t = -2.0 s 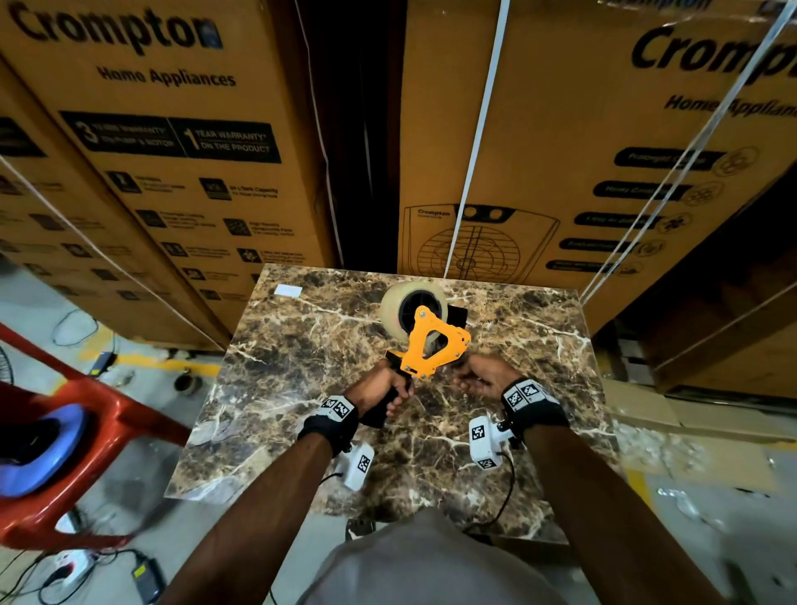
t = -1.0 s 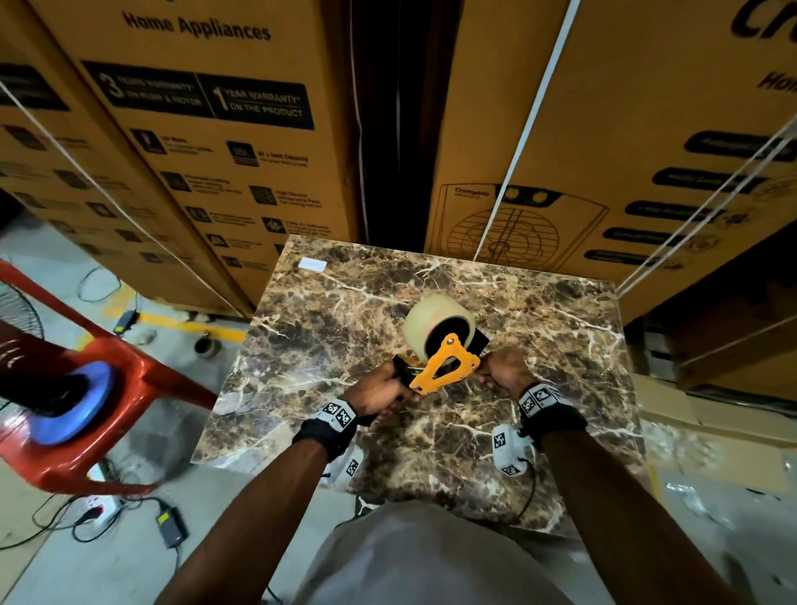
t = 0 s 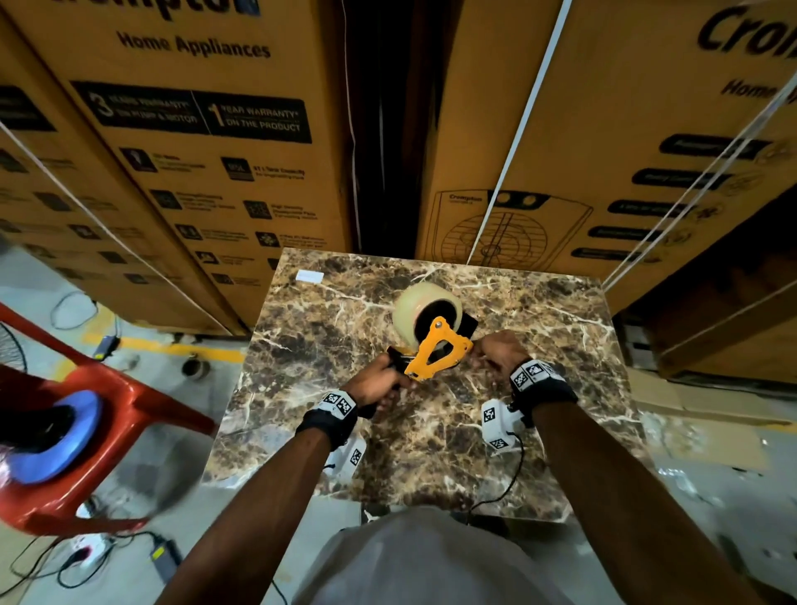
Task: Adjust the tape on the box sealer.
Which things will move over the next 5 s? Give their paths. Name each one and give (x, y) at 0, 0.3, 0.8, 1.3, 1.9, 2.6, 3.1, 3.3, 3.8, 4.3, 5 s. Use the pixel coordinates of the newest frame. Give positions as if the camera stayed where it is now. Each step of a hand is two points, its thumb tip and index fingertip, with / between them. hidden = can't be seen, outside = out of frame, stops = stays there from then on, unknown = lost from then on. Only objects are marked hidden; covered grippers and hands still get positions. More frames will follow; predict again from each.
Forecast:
orange tape dispenser with clear tape roll: (432, 337) (435, 305) (440, 314) (432, 340) (438, 423) (453, 463) (455, 464) (457, 463) (455, 462) (417, 496) (415, 522)
left hand: (408, 387)/(409, 380) (420, 360)/(416, 367) (418, 364)/(413, 369) (403, 380)/(403, 388) (417, 469)/(420, 457) (440, 508)/(451, 493) (448, 500)/(447, 484) (451, 500)/(449, 488) (435, 515)/(435, 506) (393, 557)/(390, 539) (396, 589)/(397, 567)
right hand: (478, 357)/(473, 361) (486, 330)/(476, 335) (482, 336)/(484, 340) (496, 346)/(502, 347) (485, 411)/(490, 414) (489, 426)/(498, 415) (500, 427)/(498, 420) (503, 451)/(484, 429) (480, 491)/(472, 444) (483, 486)/(466, 438) (463, 534)/(432, 495)

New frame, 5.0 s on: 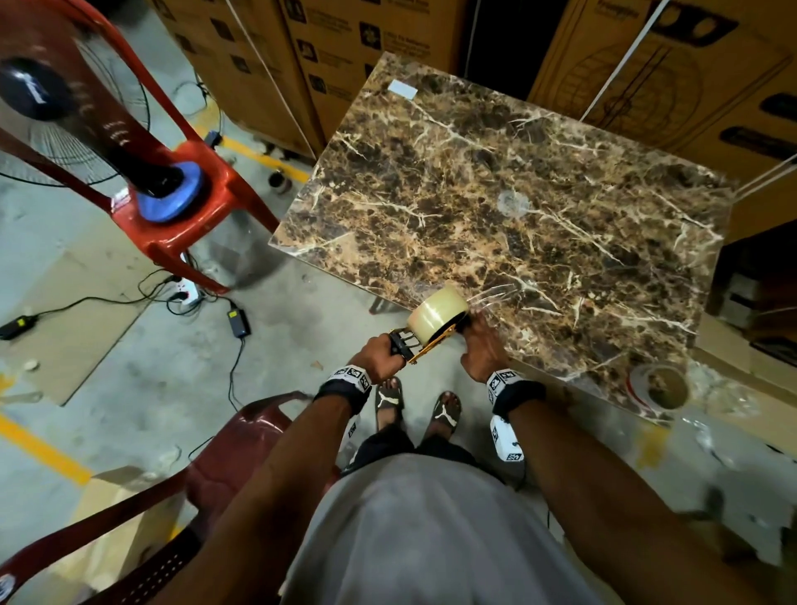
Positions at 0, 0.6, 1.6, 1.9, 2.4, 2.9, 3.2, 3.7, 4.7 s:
orange tape dispenser with clear tape roll: (433, 324) (390, 354) (412, 352) (419, 349) (420, 350) (420, 355) (419, 358) (423, 356) (428, 368)
left hand: (402, 360)/(407, 352) (359, 389)/(366, 383) (382, 366)/(367, 362) (385, 362)/(375, 359) (384, 360)/(376, 355) (390, 361)/(378, 362) (386, 361)/(376, 362) (392, 362)/(381, 361) (394, 381)/(375, 374)
right hand: (470, 355)/(454, 319) (464, 349)/(455, 308) (475, 347)/(434, 316) (458, 341)/(439, 314) (466, 339)/(437, 315) (451, 321)/(451, 315) stops

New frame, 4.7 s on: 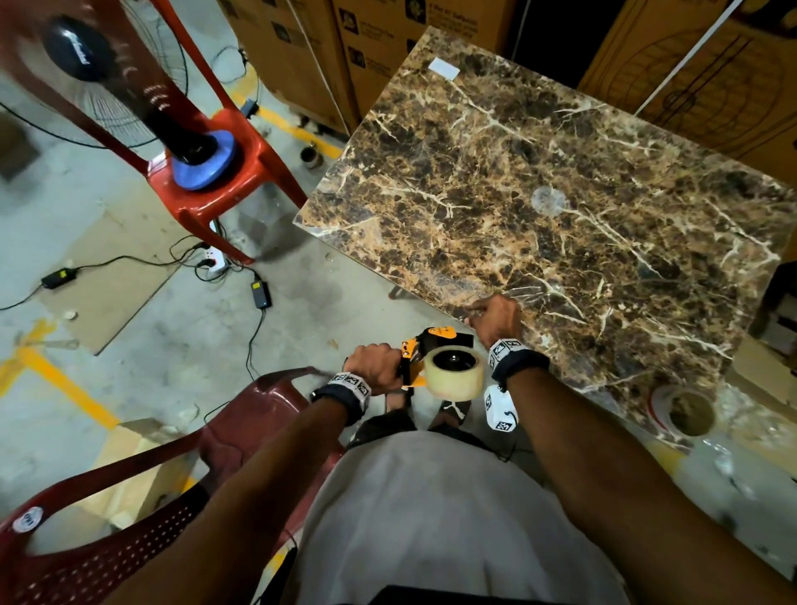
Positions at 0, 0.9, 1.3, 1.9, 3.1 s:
orange tape dispenser with clear tape roll: (441, 364) (418, 326) (444, 251) (554, 173) (567, 162)
left hand: (404, 373)/(386, 364) (388, 351)/(370, 349) (408, 291)/(400, 292) (486, 225)/(498, 230) (533, 205)/(539, 210)
right hand: (472, 320)/(470, 311) (441, 310)/(440, 307) (464, 296)/(467, 233) (564, 215)/(610, 142) (582, 176)/(609, 153)

